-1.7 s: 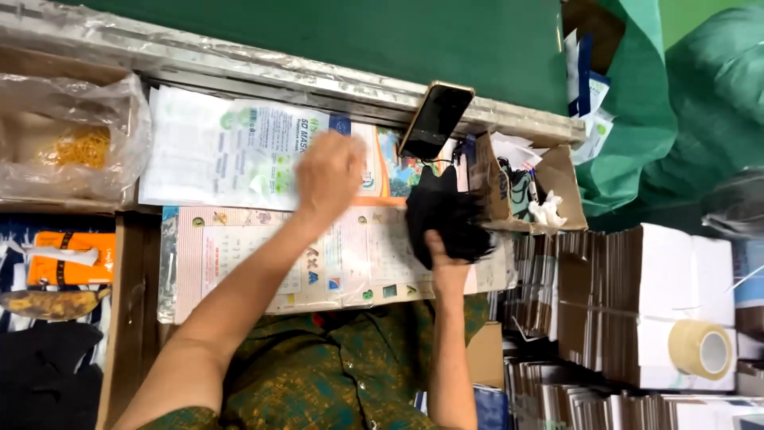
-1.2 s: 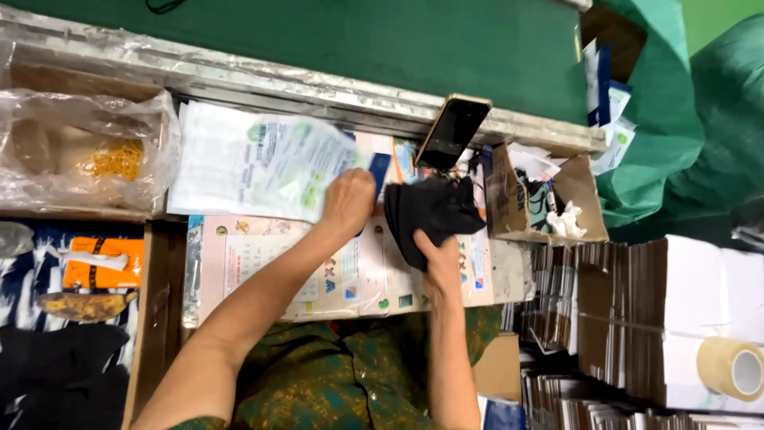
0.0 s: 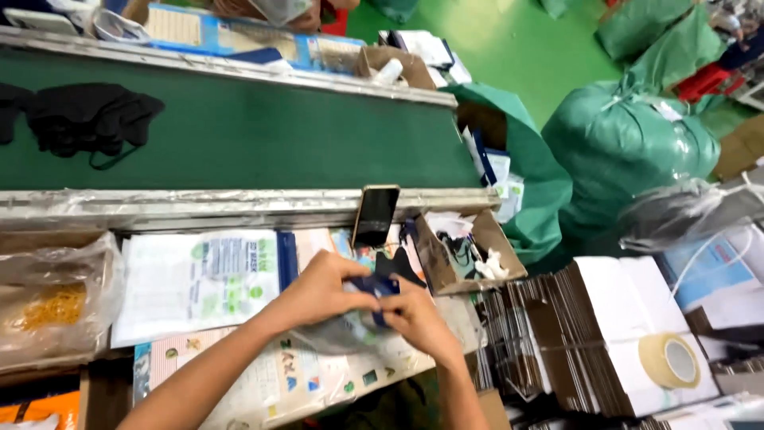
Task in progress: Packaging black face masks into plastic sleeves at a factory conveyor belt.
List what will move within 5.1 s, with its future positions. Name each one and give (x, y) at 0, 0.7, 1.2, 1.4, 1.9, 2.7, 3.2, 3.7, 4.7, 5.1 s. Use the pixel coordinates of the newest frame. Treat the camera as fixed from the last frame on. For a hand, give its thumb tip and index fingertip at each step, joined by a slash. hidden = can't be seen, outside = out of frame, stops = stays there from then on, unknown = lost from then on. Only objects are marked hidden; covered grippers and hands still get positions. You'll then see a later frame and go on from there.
printed plastic mask sleeve: (346, 315) (362, 276) (468, 140) (463, 167) (463, 167) (463, 167) hidden hidden hidden hidden
stack of black face masks: (93, 117) (93, 117) (93, 117) (79, 93) (289, 244) (337, 304) (331, 345) (331, 376) (342, 306) (361, 301)
printed plastic mask sleeve: (209, 281) (209, 281) (209, 281) (209, 281) (209, 281) (209, 281) (209, 281) (209, 281) (268, 295) (296, 312)
left hand: (371, 305)/(370, 279) (386, 284)/(383, 272) (208, 155)/(155, 89) (124, 115)/(95, 74) (287, 234)/(297, 209) (353, 341)/(351, 313) (335, 351)/(324, 317) (319, 373)/(326, 369) (307, 290)/(308, 279) (350, 306)/(352, 264)
right hand: (382, 319)/(377, 308) (412, 288)/(413, 285) (518, 206)/(520, 201) (483, 215)/(495, 200) (363, 221)/(375, 167) (361, 313)/(385, 285) (337, 356)/(350, 315) (326, 363)/(341, 300) (335, 307)/(349, 286) (367, 317)/(370, 302)

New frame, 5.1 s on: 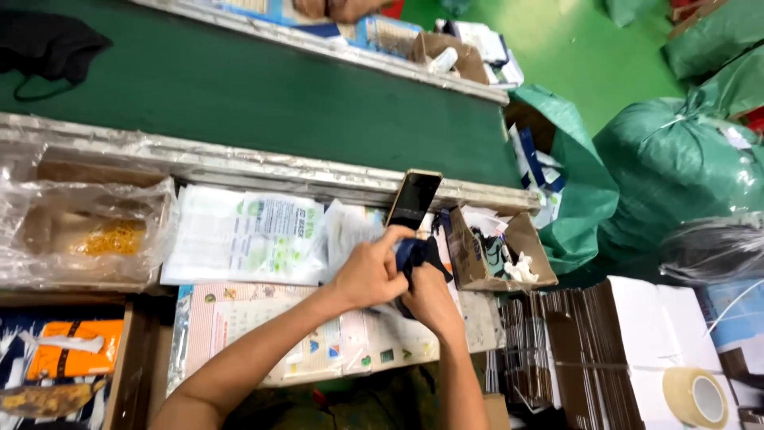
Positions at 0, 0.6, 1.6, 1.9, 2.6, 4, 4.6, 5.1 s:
stack of black face masks: (418, 260) (399, 280) hidden hidden hidden hidden hidden hidden
printed plastic mask sleeve: (364, 257) (378, 284) (422, 256) (422, 254) (529, 143) (528, 178) hidden hidden
stack of black face masks: (48, 48) (48, 48) (48, 48) (48, 48) (48, 48) (431, 280) (377, 330) (382, 336)
left hand: (397, 271)/(404, 233) (405, 287)/(407, 263) (418, 273)/(412, 269) (402, 262)/(412, 255) (347, 158)/(336, 104) (371, 306)/(374, 276) (376, 346)/(377, 297) (379, 347)/(386, 292)
right hand: (404, 290)/(409, 277) (411, 292)/(403, 283) (424, 278)/(431, 271) (430, 280)/(439, 259) (548, 209)/(528, 202) (447, 286)/(459, 271) (371, 354)/(390, 320) (369, 350)/(391, 313)

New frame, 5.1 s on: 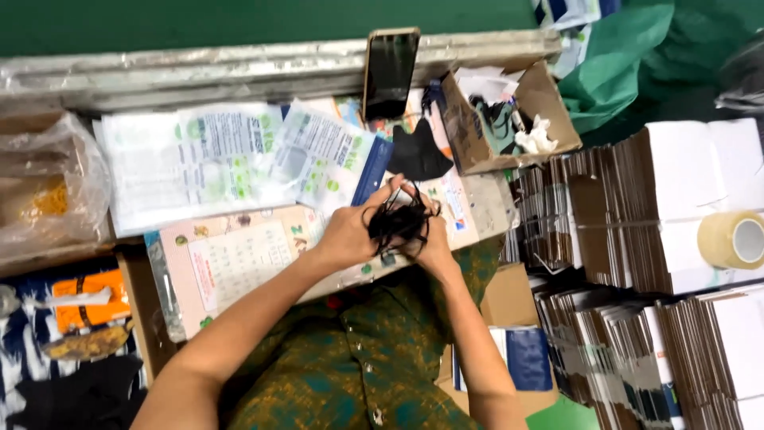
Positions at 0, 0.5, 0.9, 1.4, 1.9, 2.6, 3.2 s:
stack of black face masks: (400, 222) (418, 222) (438, 195) (415, 183) (453, 202) (414, 212) hidden
printed plastic mask sleeve: (328, 159) (328, 159) (315, 150) (366, 172) (417, 210) (406, 221) (421, 227)
left hand: (396, 237)/(395, 178) (399, 217)/(413, 199) (370, 170)/(365, 163) (381, 167)/(384, 130) (413, 211)/(419, 138) (424, 211)/(426, 190) (419, 207)/(424, 197)
right hand: (388, 238)/(406, 199) (398, 229)/(409, 199) (430, 208)/(448, 183) (411, 196)/(428, 170) (448, 214)/(448, 204) (440, 223)/(435, 213) (449, 212)/(457, 203)

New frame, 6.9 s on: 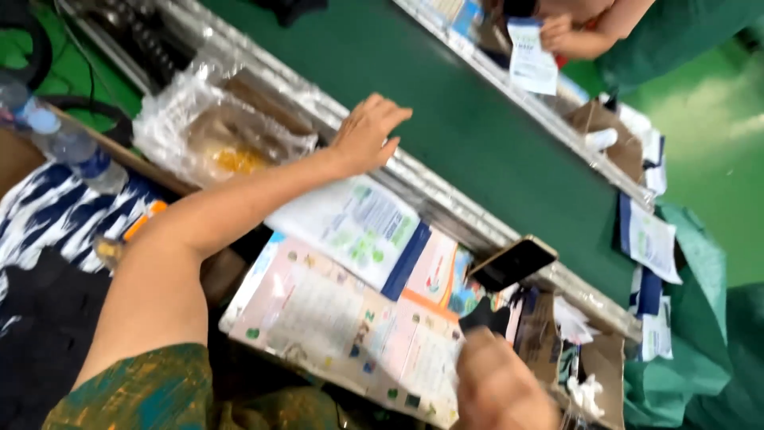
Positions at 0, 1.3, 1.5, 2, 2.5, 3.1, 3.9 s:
stack of black face masks: (289, 10) (462, 270) (530, 390) (468, 325) (421, 365) (418, 357) (475, 353)
printed plastic mask sleeve: (352, 227) (352, 227) (352, 227) (352, 227) (352, 227) (352, 227) (400, 272)
left hand: (394, 135)/(407, 107) (433, 257)/(443, 236) (398, 268)/(415, 225) (425, 343)/(433, 314) (397, 359)/(429, 315) (398, 346)/(438, 303) (408, 298)/(411, 284)
right hand: (431, 367)/(449, 374) (460, 261)/(484, 231) (489, 353)/(524, 310) (454, 337)/(488, 337) (396, 359)/(417, 338) (394, 346)/(437, 311) (434, 349)/(450, 339)

